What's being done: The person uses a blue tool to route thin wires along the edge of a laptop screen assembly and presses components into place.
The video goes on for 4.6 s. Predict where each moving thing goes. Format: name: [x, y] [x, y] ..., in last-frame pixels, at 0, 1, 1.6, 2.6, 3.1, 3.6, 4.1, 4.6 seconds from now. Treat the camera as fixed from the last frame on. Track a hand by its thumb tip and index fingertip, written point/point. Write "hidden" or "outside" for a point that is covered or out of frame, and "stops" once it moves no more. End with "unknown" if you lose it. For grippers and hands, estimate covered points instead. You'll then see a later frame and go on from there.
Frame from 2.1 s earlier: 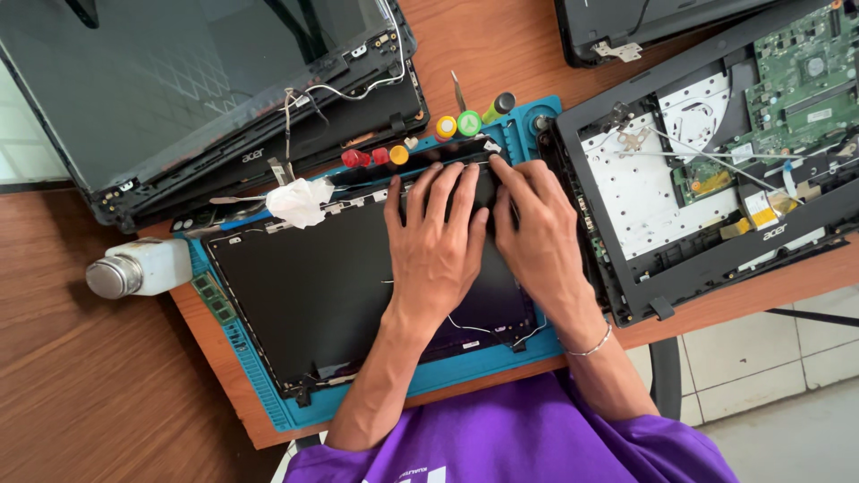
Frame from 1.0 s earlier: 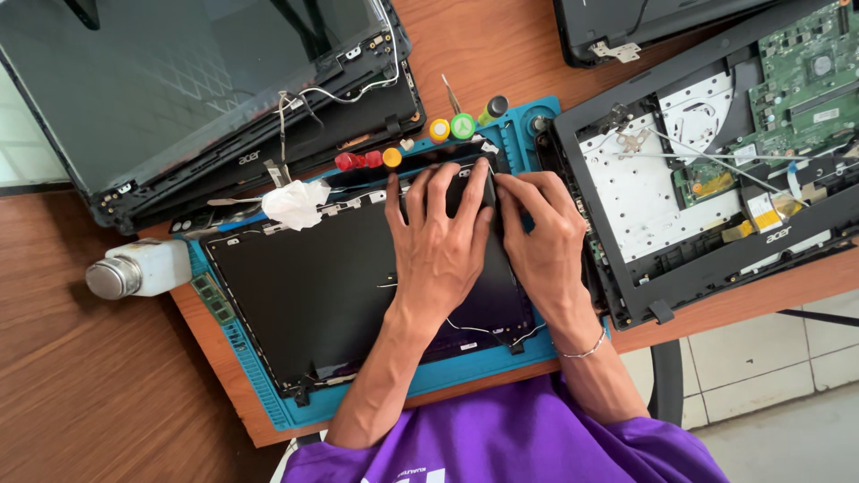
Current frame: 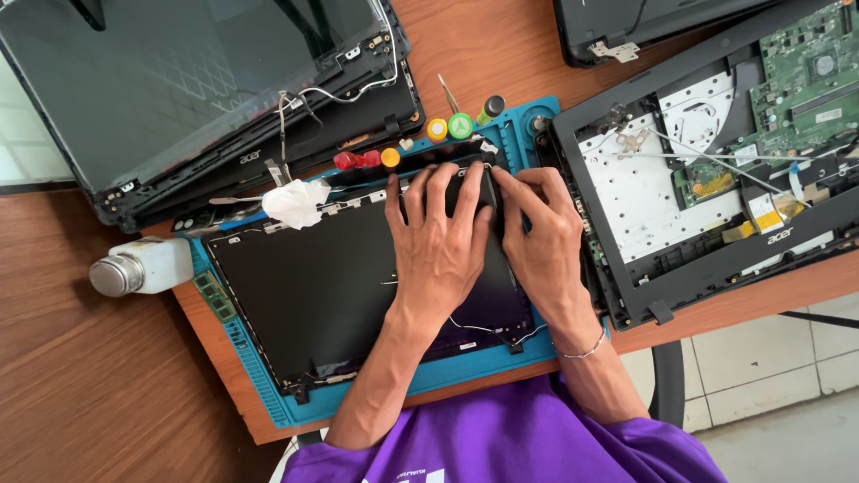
left hand: [486, 211]/[479, 164] [487, 213]/[478, 167] [487, 210]/[482, 165] [486, 212]/[483, 163] [486, 213]/[482, 163] [469, 204]/[454, 164] [440, 205]/[441, 171] [454, 212]/[461, 169]

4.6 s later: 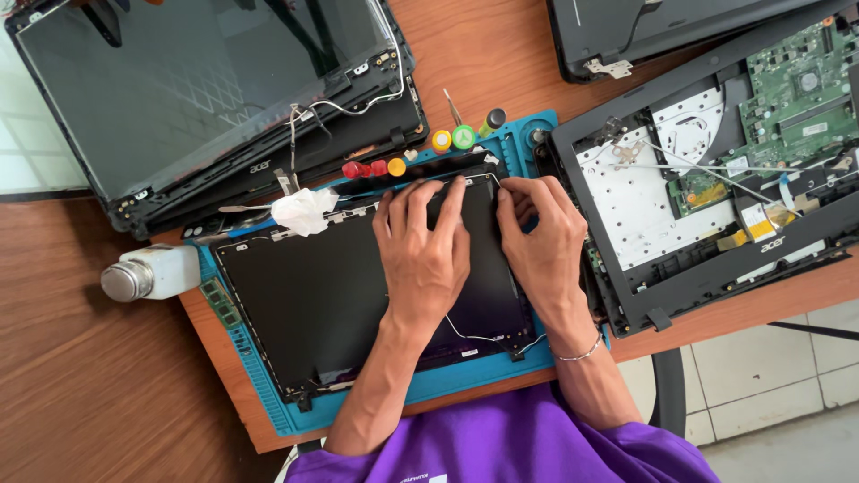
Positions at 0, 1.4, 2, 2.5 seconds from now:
left hand: [455, 221]/[462, 179] [474, 223]/[485, 180] [478, 220]/[491, 176] [471, 220]/[496, 172]
right hand: [503, 190]/[506, 183] [504, 192]/[508, 182] [501, 199]/[505, 189] [504, 207]/[508, 196]

